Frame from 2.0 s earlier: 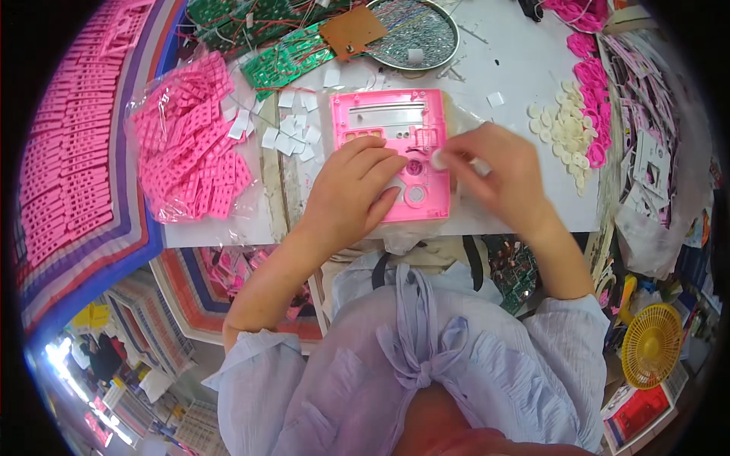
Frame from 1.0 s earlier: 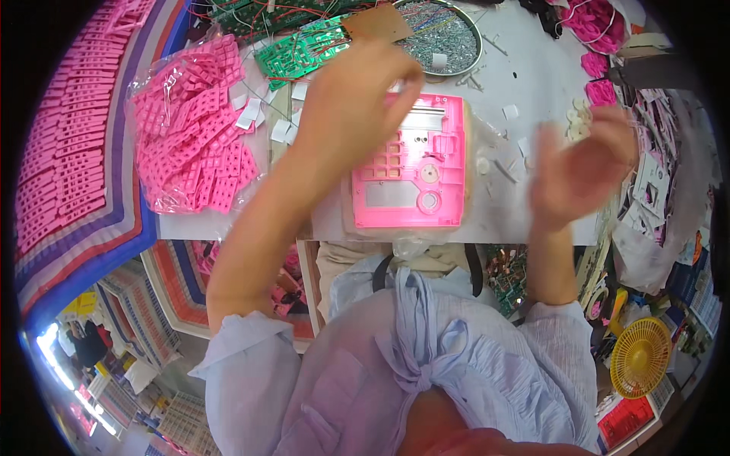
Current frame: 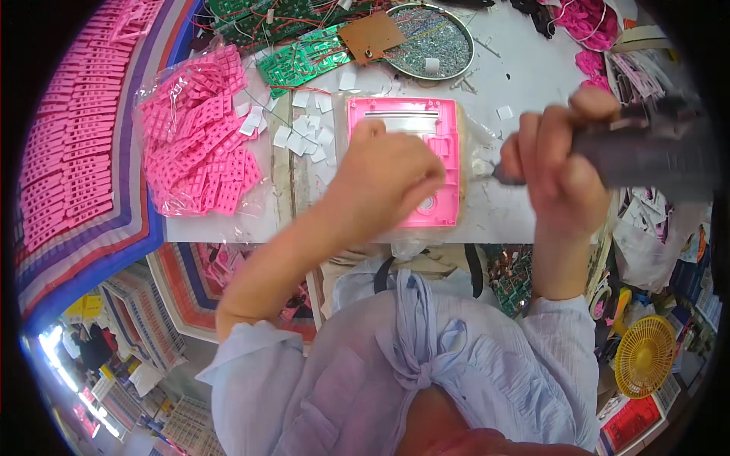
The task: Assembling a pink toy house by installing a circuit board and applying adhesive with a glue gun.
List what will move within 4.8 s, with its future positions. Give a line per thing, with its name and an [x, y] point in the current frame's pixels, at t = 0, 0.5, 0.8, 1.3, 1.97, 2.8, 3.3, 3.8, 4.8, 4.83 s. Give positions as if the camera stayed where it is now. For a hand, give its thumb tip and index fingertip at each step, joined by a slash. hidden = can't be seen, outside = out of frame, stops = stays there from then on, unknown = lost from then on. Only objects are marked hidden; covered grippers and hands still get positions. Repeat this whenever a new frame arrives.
gray electric screwdriver: [627, 157] [429, 289] [506, 274] [549, 175] outside [700, 205] [688, 114] [649, 41] stops
brown and green wired circuit board: [372, 36] [372, 36] [372, 36] [372, 36] [372, 36] [398, 37] [365, 32] [367, 43] [349, 152] [342, 163]
pink toy front panel: [405, 157] [405, 157] [405, 157] [403, 159] [407, 174] stops
left hand: [435, 173]/[435, 167] [431, 213]/[433, 206] [435, 213]/[433, 208] [415, 199]/[404, 198] [422, 205]/[427, 196] [407, 48]/[365, 27] [262, 15]/[257, 8] [358, 34]/[371, 16] [309, 175]/[328, 176] [314, 191]/[335, 193]
right hand: [577, 175]/[570, 70] [553, 260]/[566, 176] [570, 270]/[580, 195] [449, 167]/[464, 142] [535, 239]/[529, 160] [585, 166]/[587, 113] [613, 105]/[640, 84] [586, 119]/[616, 94] [387, 126]/[351, 132] [375, 126]/[342, 132]

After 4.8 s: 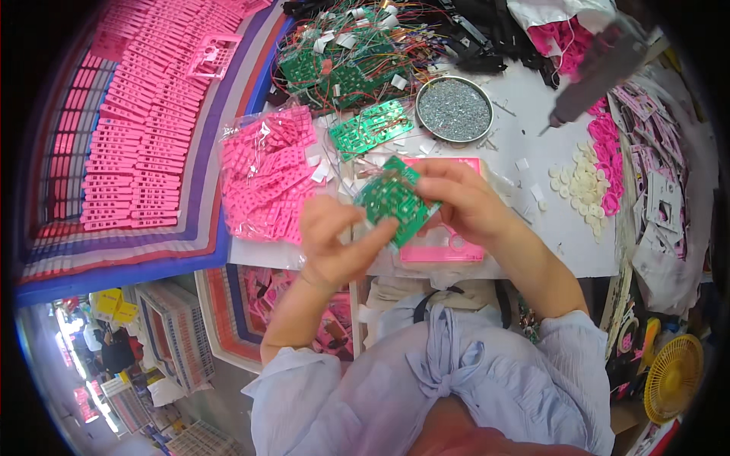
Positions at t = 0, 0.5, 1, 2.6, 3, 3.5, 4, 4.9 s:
brown and green wired circuit board: [396, 202] [401, 163] [408, 209] [363, 225] [378, 237] [378, 237] [385, 291] [336, 269]
left hand: [374, 224]/[390, 222] [351, 270]/[353, 264] [402, 216]/[404, 190] [361, 239]/[374, 217] [368, 247]/[392, 215] [387, 254]/[399, 239] [379, 305]/[378, 294] [341, 284]/[339, 259]
right hand: [418, 178]/[395, 182] [436, 181]/[419, 169] [430, 214]/[421, 162] [458, 221]/[448, 215] [421, 218]/[415, 222] [517, 262]/[505, 295] [406, 190]/[398, 178] [340, 154]/[342, 158]

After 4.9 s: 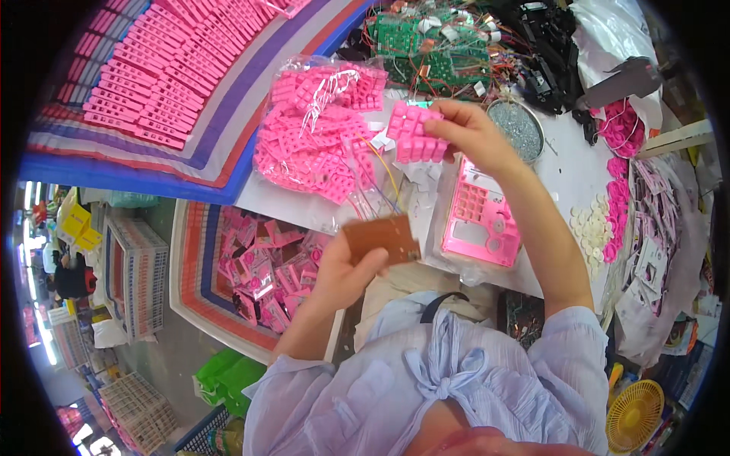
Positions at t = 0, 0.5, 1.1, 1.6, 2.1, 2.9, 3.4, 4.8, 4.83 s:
brown and green wired circuit board: [381, 239] [384, 185] [329, 192] [314, 250] [325, 254] [403, 255] [436, 245] [471, 206] [471, 206]
pink keypad button sheet: [416, 133] [420, 118] [514, 163] [510, 192] [501, 197] [473, 203] [482, 203] hidden hidden
left hand: [380, 258]/[384, 231] [383, 188]/[387, 167] [329, 196]/[331, 173] [305, 265]/[314, 240] [314, 259]/[322, 232] [400, 256]/[406, 239] [428, 261]/[437, 242] [436, 288]/[445, 257] [431, 283]/[440, 254]
right hand: [421, 128]/[417, 133] [430, 126]/[422, 134] [526, 155]/[513, 166] [528, 192]/[519, 193] [495, 192]/[498, 187] [477, 233]/[473, 191] [481, 230]/[473, 229] [477, 203]/[472, 182] [476, 202]/[472, 181]

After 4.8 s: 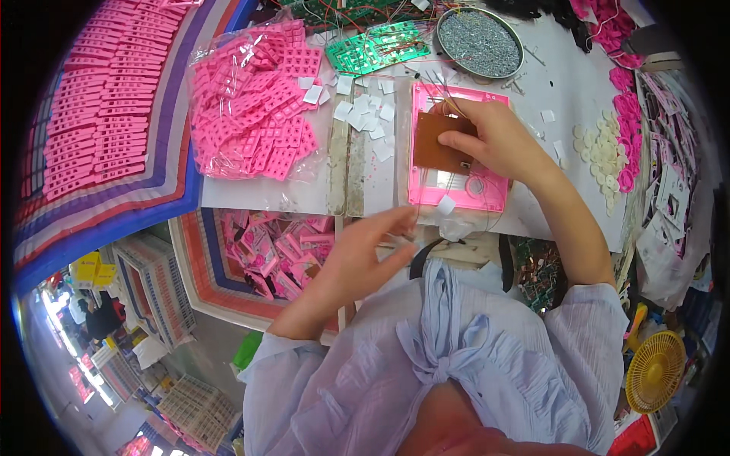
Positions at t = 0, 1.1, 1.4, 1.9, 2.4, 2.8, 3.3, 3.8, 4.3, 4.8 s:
gray electric screwdriver: outside outside outside outside [573, 10] [616, 107] [591, 127] [632, 164] [627, 174] [592, 170]
brown and green wired circuit board: [444, 142] [452, 147] [448, 150] [450, 153] stops
left hand: [407, 243]/[414, 207] [449, 224]/[452, 175] [437, 220]/[445, 179] [466, 46]/[458, 42] [475, 34]/[461, 30] [452, 139]/[449, 136] [447, 176]/[446, 168] [451, 174]/[455, 164] [461, 184]/[458, 174] [414, 168]/[418, 162]
right hand: [449, 137]/[440, 112] [467, 198]/[462, 162] [465, 199]/[459, 161] [463, 198]/[455, 160] unknown

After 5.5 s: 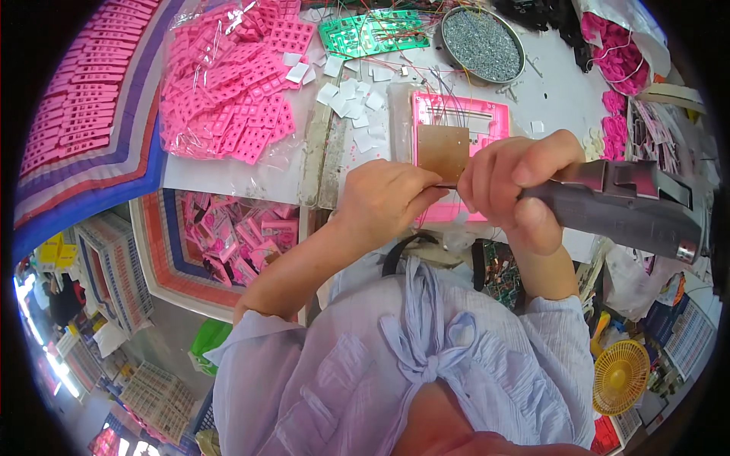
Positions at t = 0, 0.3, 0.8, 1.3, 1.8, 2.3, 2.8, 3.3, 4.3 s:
gray electric screwdriver: [605, 207] [602, 175] [559, 126] [587, 52] [635, 76] [635, 76] [635, 76] [635, 76] hidden
small wired part with adhesive pad: [460, 218] [460, 218] [460, 218] [450, 195] [440, 172] [437, 177] [443, 174] [443, 179] [443, 190]
left hand: [439, 196]/[432, 185] [442, 190]/[425, 157] [424, 232]/[407, 196] [438, 231]/[458, 210] [435, 172]/[437, 153] [433, 175]/[434, 176] [435, 173]/[436, 174] [463, 191]/[464, 187] [441, 186]/[449, 172]
right hand: [528, 216]/[528, 168] [495, 161]/[506, 134] [430, 124]/[448, 111] [513, 67]/[527, 11] [456, 179]/[453, 162] [453, 177]/[453, 170] [457, 181]/[465, 167] [471, 197]/[474, 179] [466, 209]/[470, 199]

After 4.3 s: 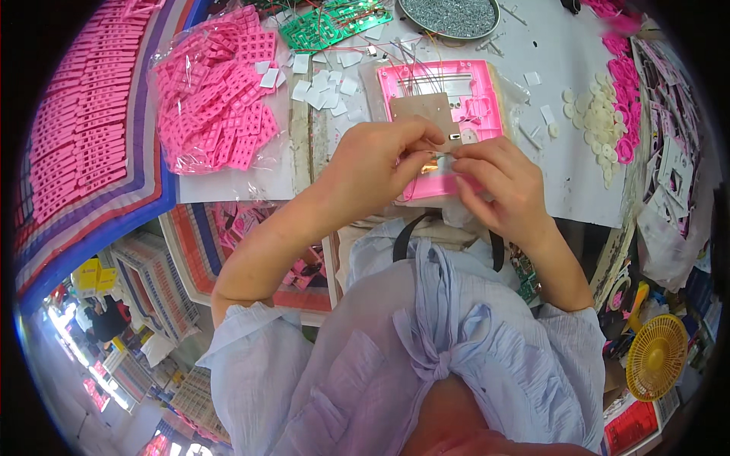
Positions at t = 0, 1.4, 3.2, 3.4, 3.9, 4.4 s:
small wired part with adhesive pad: [432, 163] hidden [420, 166] [419, 166] [418, 166] hidden
left hand: [428, 159]/[435, 143] [421, 174]/[427, 163] [402, 145]/[425, 143] [412, 162]/[426, 157] [418, 180]/[422, 163] [396, 207]/[419, 170]
right hand: [459, 179]/[460, 168] [442, 198]/[436, 182] [442, 207]/[432, 173] [441, 203]/[433, 171] [461, 153]/[459, 141] [473, 211]/[464, 207]

